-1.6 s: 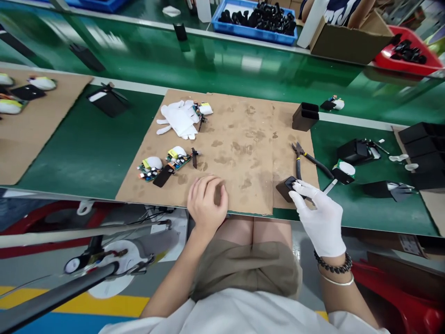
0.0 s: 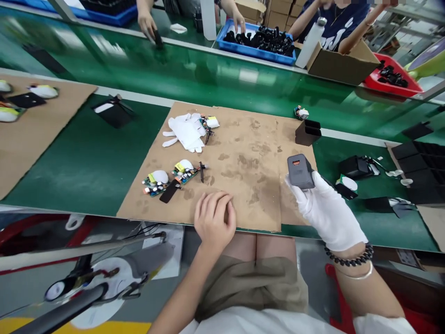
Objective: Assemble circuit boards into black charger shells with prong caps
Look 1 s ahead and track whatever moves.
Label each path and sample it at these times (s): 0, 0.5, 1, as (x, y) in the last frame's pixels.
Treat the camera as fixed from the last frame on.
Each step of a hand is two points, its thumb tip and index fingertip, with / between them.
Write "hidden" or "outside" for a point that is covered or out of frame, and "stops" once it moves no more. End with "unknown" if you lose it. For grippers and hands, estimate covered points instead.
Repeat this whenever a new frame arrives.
assembled black charger: (300, 172) (266, 102) (256, 101)
circuit board with prong cap: (301, 112) (291, 109) (285, 107)
right hand: (313, 170)/(289, 167) (263, 101)/(273, 90) (277, 111)/(279, 105)

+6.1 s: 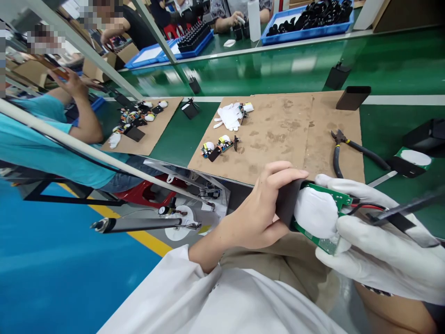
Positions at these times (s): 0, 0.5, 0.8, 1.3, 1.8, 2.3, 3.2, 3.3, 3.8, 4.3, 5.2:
black charger shell: (289, 202) (283, 189) (284, 182) (281, 176) (288, 159) (294, 157) (296, 124) (294, 123) (289, 70) (235, 73) (235, 73)
black charger shell: (353, 98) (353, 98) (353, 98) (353, 98) (353, 98) (353, 98) (353, 98) (353, 98) (353, 98) (353, 98) (279, 171)
circuit board with prong cap: hidden (296, 192) (291, 185) (287, 180) hidden hidden hidden hidden hidden hidden hidden
left hand: (305, 227)/(312, 177) (302, 211)/(300, 166) (306, 206)/(294, 164) (293, 202)/(298, 167) (295, 174)/(294, 162) (254, 163)/(248, 155) (257, 162)/(258, 161) (257, 162)/(258, 161) (255, 162)/(258, 163) (254, 163)/(258, 163) (266, 168)/(257, 155)

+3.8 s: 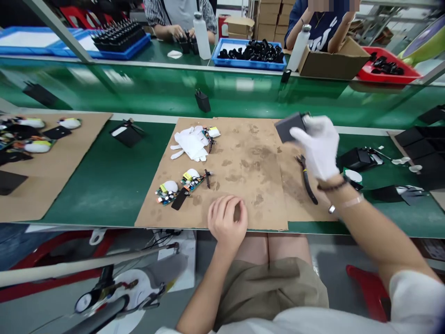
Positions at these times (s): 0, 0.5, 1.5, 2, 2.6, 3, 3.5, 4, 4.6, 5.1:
black charger shell: (290, 127) (218, 120) stops
black charger shell: (305, 128) (305, 128) (254, 193) (256, 191) (248, 206) (245, 207) (263, 211) (263, 215) stops
circuit board with prong cap: (192, 178) (192, 178) (191, 179) (206, 173) (227, 165) (301, 192) (307, 216) (330, 258) (319, 262) (317, 264)
left hand: (238, 202)/(241, 202) (237, 202)/(241, 201) (249, 204)/(237, 191) (249, 205)/(239, 190) (258, 241)/(251, 203) (268, 245)/(253, 218) (286, 248)/(272, 224) (284, 248)/(291, 248) (291, 251)/(295, 255) (297, 258)/(291, 254)
right hand: (288, 129)/(298, 123) (283, 108)/(287, 107) (195, 184)/(186, 175) unknown

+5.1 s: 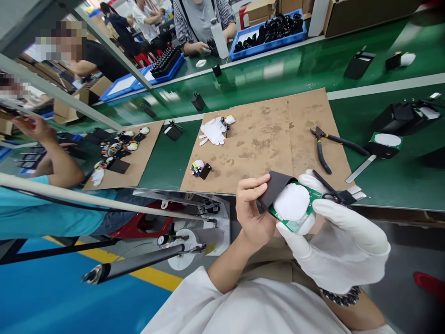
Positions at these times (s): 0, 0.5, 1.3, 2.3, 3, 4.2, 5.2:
black charger shell: (275, 190) (274, 189) (274, 186) (273, 186) (275, 185) (288, 167) (274, 162)
circuit board with prong cap: (295, 205) (288, 204) hidden (289, 201) (284, 192) (294, 173) hidden
left hand: (277, 200)/(266, 190) (275, 198)/(265, 190) (277, 191)/(266, 184) (275, 196)/(266, 187) (279, 195)/(269, 188) (306, 188)/(281, 185) (288, 179)/(285, 176)

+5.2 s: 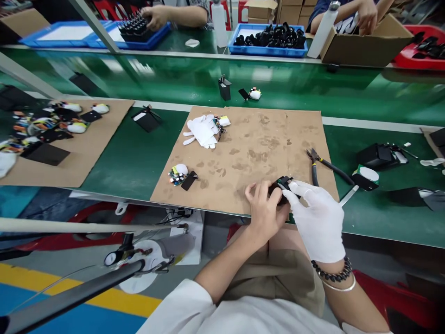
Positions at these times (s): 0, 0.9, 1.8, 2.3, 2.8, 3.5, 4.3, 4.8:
black charger shell: (281, 189) (276, 175) (249, 165) (249, 165) (260, 168) (263, 174) (264, 175) (270, 181)
circuit board with prong cap: (254, 94) (254, 94) (274, 128) (281, 140) (288, 154) stops
left hand: (284, 202)/(282, 198) (252, 190)/(253, 194) (244, 192)/(249, 196) (249, 191)/(252, 194) (276, 190)/(247, 158) (270, 181)/(264, 173) (264, 184)/(266, 170) (237, 186)/(241, 182)

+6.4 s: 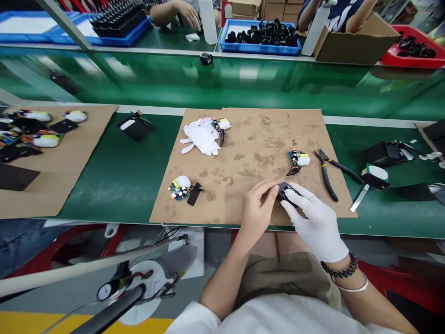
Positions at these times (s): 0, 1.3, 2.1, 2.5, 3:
black charger shell: (286, 193) (303, 186) (309, 172) (304, 187) (307, 96)
left hand: (276, 187)/(284, 182) (274, 198)/(275, 189) (276, 200)/(279, 193) (275, 200)/(278, 193) (295, 213)/(288, 190)
right hand: (285, 199)/(283, 188) (311, 178)/(299, 179) (322, 167)/(294, 160) (301, 191)/(302, 184) (305, 98)/(308, 87)

